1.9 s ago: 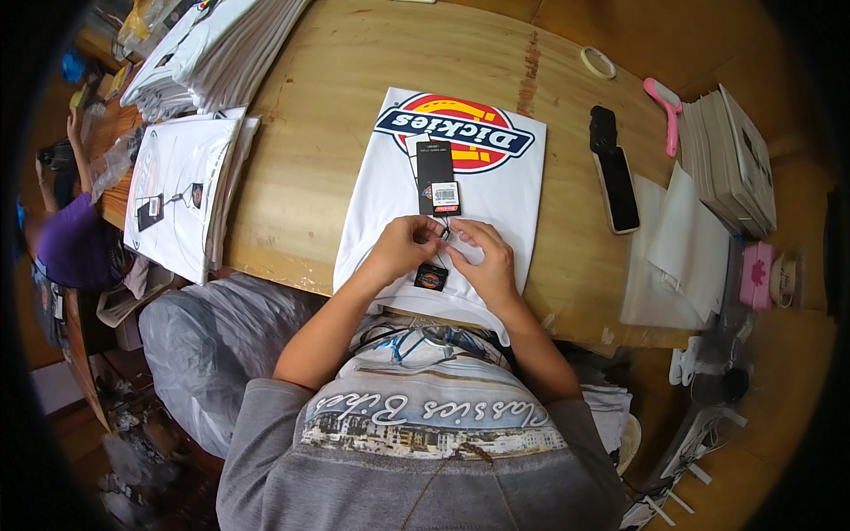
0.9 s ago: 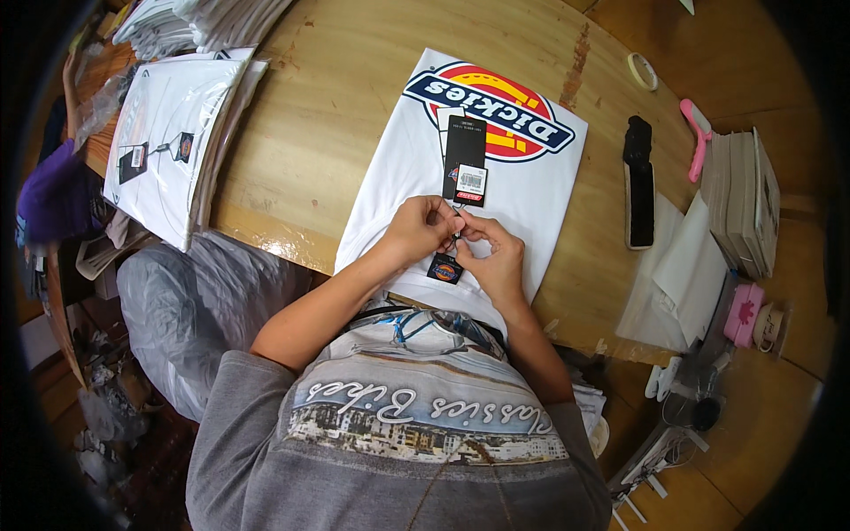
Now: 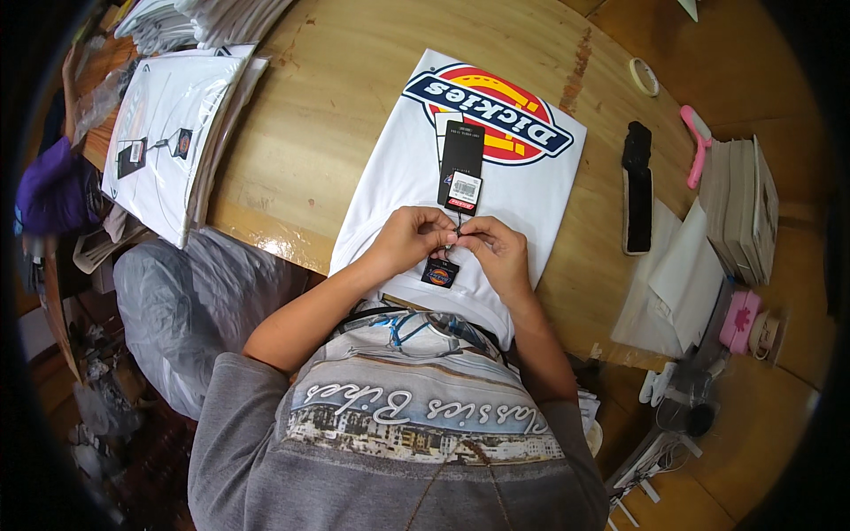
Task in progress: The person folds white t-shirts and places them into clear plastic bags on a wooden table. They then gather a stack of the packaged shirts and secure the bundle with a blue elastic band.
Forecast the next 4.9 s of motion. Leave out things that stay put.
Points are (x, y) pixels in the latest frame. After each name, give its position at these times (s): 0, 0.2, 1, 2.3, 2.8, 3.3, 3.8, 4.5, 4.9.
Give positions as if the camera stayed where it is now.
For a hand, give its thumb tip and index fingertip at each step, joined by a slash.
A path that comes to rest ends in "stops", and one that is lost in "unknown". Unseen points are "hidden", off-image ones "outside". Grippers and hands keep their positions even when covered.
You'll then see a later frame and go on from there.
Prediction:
left hand: (455, 237)/(454, 237) (455, 236)/(452, 236) (453, 240)/(451, 241) (464, 188)/(453, 132) (466, 187)/(452, 132) (661, 245)/(655, 244) (651, 252)/(651, 249) (661, 261)/(655, 257) (660, 262)/(655, 258)
right hand: (461, 238)/(465, 230) (462, 237)/(464, 230) (463, 238)/(466, 230) (668, 253)/(674, 260) (655, 247)/(657, 252) (661, 254)/(661, 252) (656, 260)/(658, 256) (652, 265)/(655, 259) (653, 266)/(655, 261)

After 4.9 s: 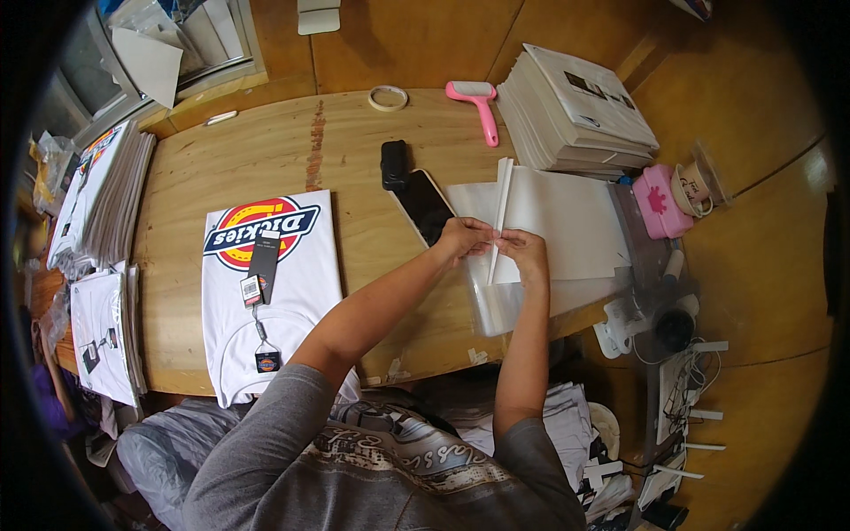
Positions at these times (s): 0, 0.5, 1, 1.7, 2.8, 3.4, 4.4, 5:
black hang tags on a cord: (262, 269) (258, 267) (283, 272) (259, 256) (251, 254) stops
white tissue paper sheet: (560, 223) (535, 215) (307, 150) (244, 215) (257, 216) (258, 216) (260, 196) (259, 232)
smartphone in a beige case: (425, 206) (425, 206) (425, 206) (425, 206) (425, 206) (437, 212) (267, 279) (267, 279)
left hand: (496, 233)/(491, 233) (301, 267)/(281, 241) (282, 310)/(271, 295) (255, 264)/(241, 245) (242, 279)/(236, 253) (240, 285)/(236, 254) (255, 218)/(252, 207) (203, 262)/(223, 250)
right hand: (496, 241)/(499, 234) (527, 204)/(535, 194) (289, 224)/(272, 216) (306, 274)/(292, 264) (311, 288)/(307, 271) (423, 220)/(443, 169) (273, 218)/(276, 201) (340, 240)/(324, 231)

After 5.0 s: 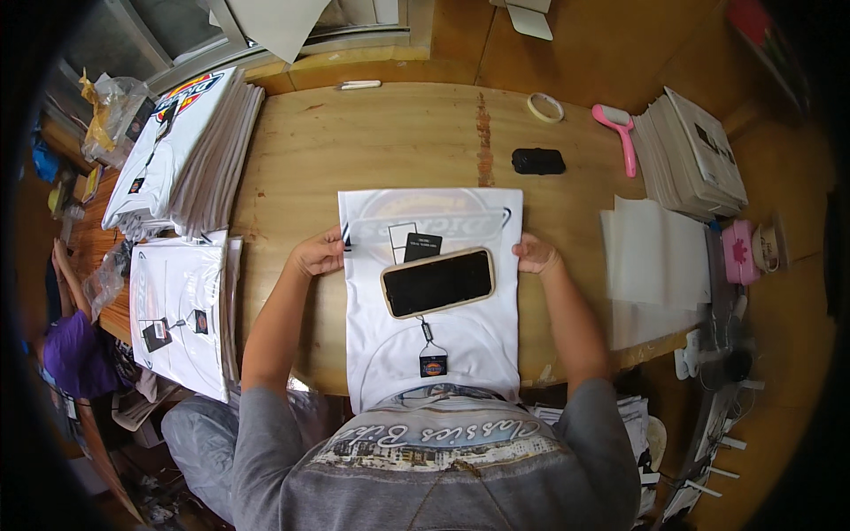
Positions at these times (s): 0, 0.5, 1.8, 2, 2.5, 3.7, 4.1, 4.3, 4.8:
clear plastic bag: hidden hidden (639, 294) (640, 278) (647, 273) (402, 268) (354, 146) (335, 32) (415, 139)
left hand: (344, 245)/(364, 233) (342, 303)/(338, 294) (359, 337)/(344, 299) (371, 337)/(360, 297) (501, 338)/(516, 306) (257, 159)/(293, 51) (221, 16)/outside (185, 33)/(168, 26) (347, 182)/(352, 178)
right hand: (517, 248)/(487, 232) (513, 301)/(514, 288) (638, 308)/(640, 308) (659, 301)/(664, 293) (683, 252)/(684, 252) (509, 187)/(471, 148) (515, 40)/(493, 41) (554, 8)/outside (501, 177)/(505, 170)

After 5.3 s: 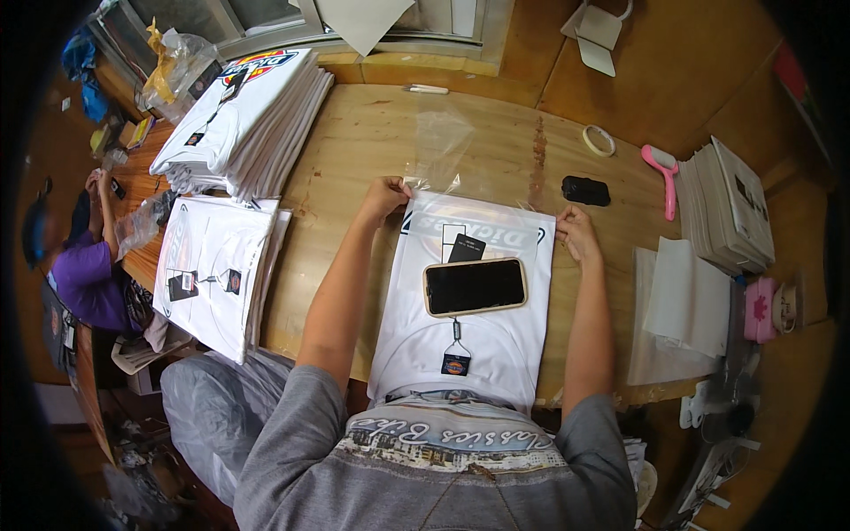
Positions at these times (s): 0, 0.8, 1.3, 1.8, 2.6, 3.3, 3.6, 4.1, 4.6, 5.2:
white Dickies t-shirt: (467, 295) (467, 295) (467, 295) (467, 295) (416, 284) (467, 262) (508, 130) (476, 222) stops
black hang tags on a cord: (466, 250) (466, 250) (466, 250) (466, 250) (377, 271) (428, 331) (515, 189) hidden hidden hidden
white tissue paper sheet: (475, 232) (475, 232) (475, 232) (475, 232) (369, 268) (418, 313) (485, 170) stops
smartphone in a beige case: (475, 287) (485, 288) (610, 295) stops
clear plastic bag: (481, 162) (475, 182) (480, 194) (463, 274) (426, 292) (476, 266) (513, 128) (465, 241) (465, 239) (472, 243)
left hand: (407, 198)/(408, 194) (405, 237)/(403, 234) (405, 230)/(405, 233) (371, 337)/(378, 331) (490, 395)/(502, 390) (454, 143)/(470, 118) (381, 53)/(392, 41) (376, 298)/(374, 270) (379, 291)/(372, 263) (386, 304)/(377, 284)
right hand: (555, 222)/(562, 218) (501, 315)/(491, 266) (551, 261)/(557, 250) (535, 358)/(537, 359) (563, 339)/(567, 323) (596, 269)/(600, 241) (655, 134)/(654, 122) (513, 335)/(501, 323) (389, 318)/(395, 309) (512, 388)/(520, 384)

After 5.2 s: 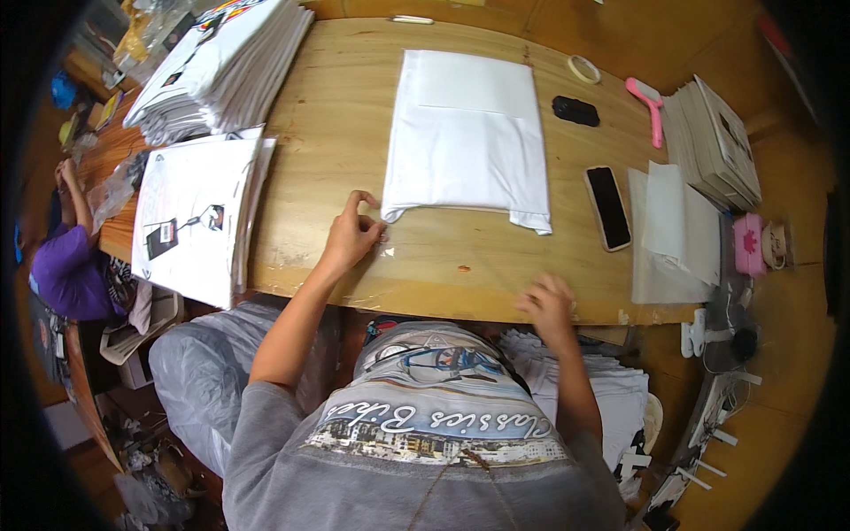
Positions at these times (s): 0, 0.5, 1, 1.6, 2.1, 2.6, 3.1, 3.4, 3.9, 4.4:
white Dickies t-shirt: (467, 137) (467, 137) (467, 137) (473, 138) (476, 134) (475, 133) (526, 119) (484, 215) (470, 206) (466, 212)
black hang tags on a cord: hidden hidden hidden hidden hidden hidden hidden (507, 263) (487, 257) (493, 249)
white tissue paper sheet: (473, 84) (473, 84) (473, 84) (479, 90) (482, 87) (487, 86) (490, 195) (488, 280) (463, 276) (464, 272)
clear plastic bag: (467, 153) (475, 154) (474, 145) (473, 138) (477, 133) (476, 133) (530, 118) (485, 215) (470, 206) (466, 212)
left hand: (381, 224)/(370, 203) (383, 237)/(397, 211) (380, 246)/(386, 228) (387, 177)/(380, 177) (424, 199)/(412, 175) (403, 205)/(421, 174) (387, 102)/(324, 72) (415, 114)/(384, 89) (476, 161)/(471, 135) (361, 174)/(336, 155)
right hand: (521, 306)/(527, 301) (578, 257)/(568, 236) (554, 225)/(555, 223) (550, 185)/(554, 187) (510, 193)/(506, 171) (510, 219)/(538, 191) (641, 166)/(671, 147) (565, 135)/(570, 116) (484, 153)/(496, 132) (533, 167)/(557, 152)

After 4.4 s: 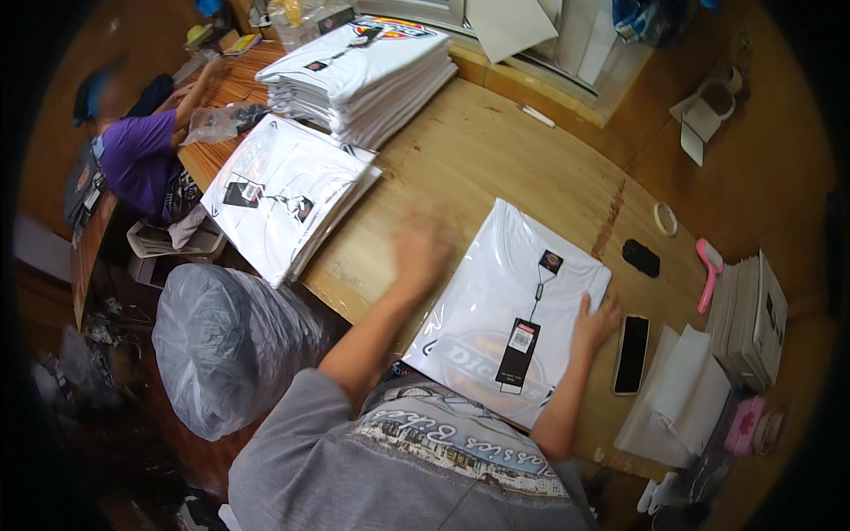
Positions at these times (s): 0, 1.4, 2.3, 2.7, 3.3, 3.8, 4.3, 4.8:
black hang tags on a cord: (518, 353) (523, 329) hidden hidden hidden hidden hidden hidden
white tissue paper sheet: (485, 361) (465, 358) hidden hidden hidden hidden hidden hidden
stack of bagged white t-shirts: (288, 196) (295, 256) (522, 313) (586, 254) (568, 287) (572, 288) (577, 281) (582, 271)
left hand: (442, 240)/(429, 213) (253, 289)/(256, 274) (486, 268)/(470, 250) (477, 271)/(478, 234) (456, 313)/(471, 266) (469, 299)/(477, 262) (479, 298)/(484, 263) (483, 292)/(486, 255)
right hand: (585, 298)/(612, 292) (328, 237)/(335, 236) (580, 326)/(579, 316) (597, 341)/(630, 315) (578, 367)/(610, 333) (584, 357)/(617, 329) stops

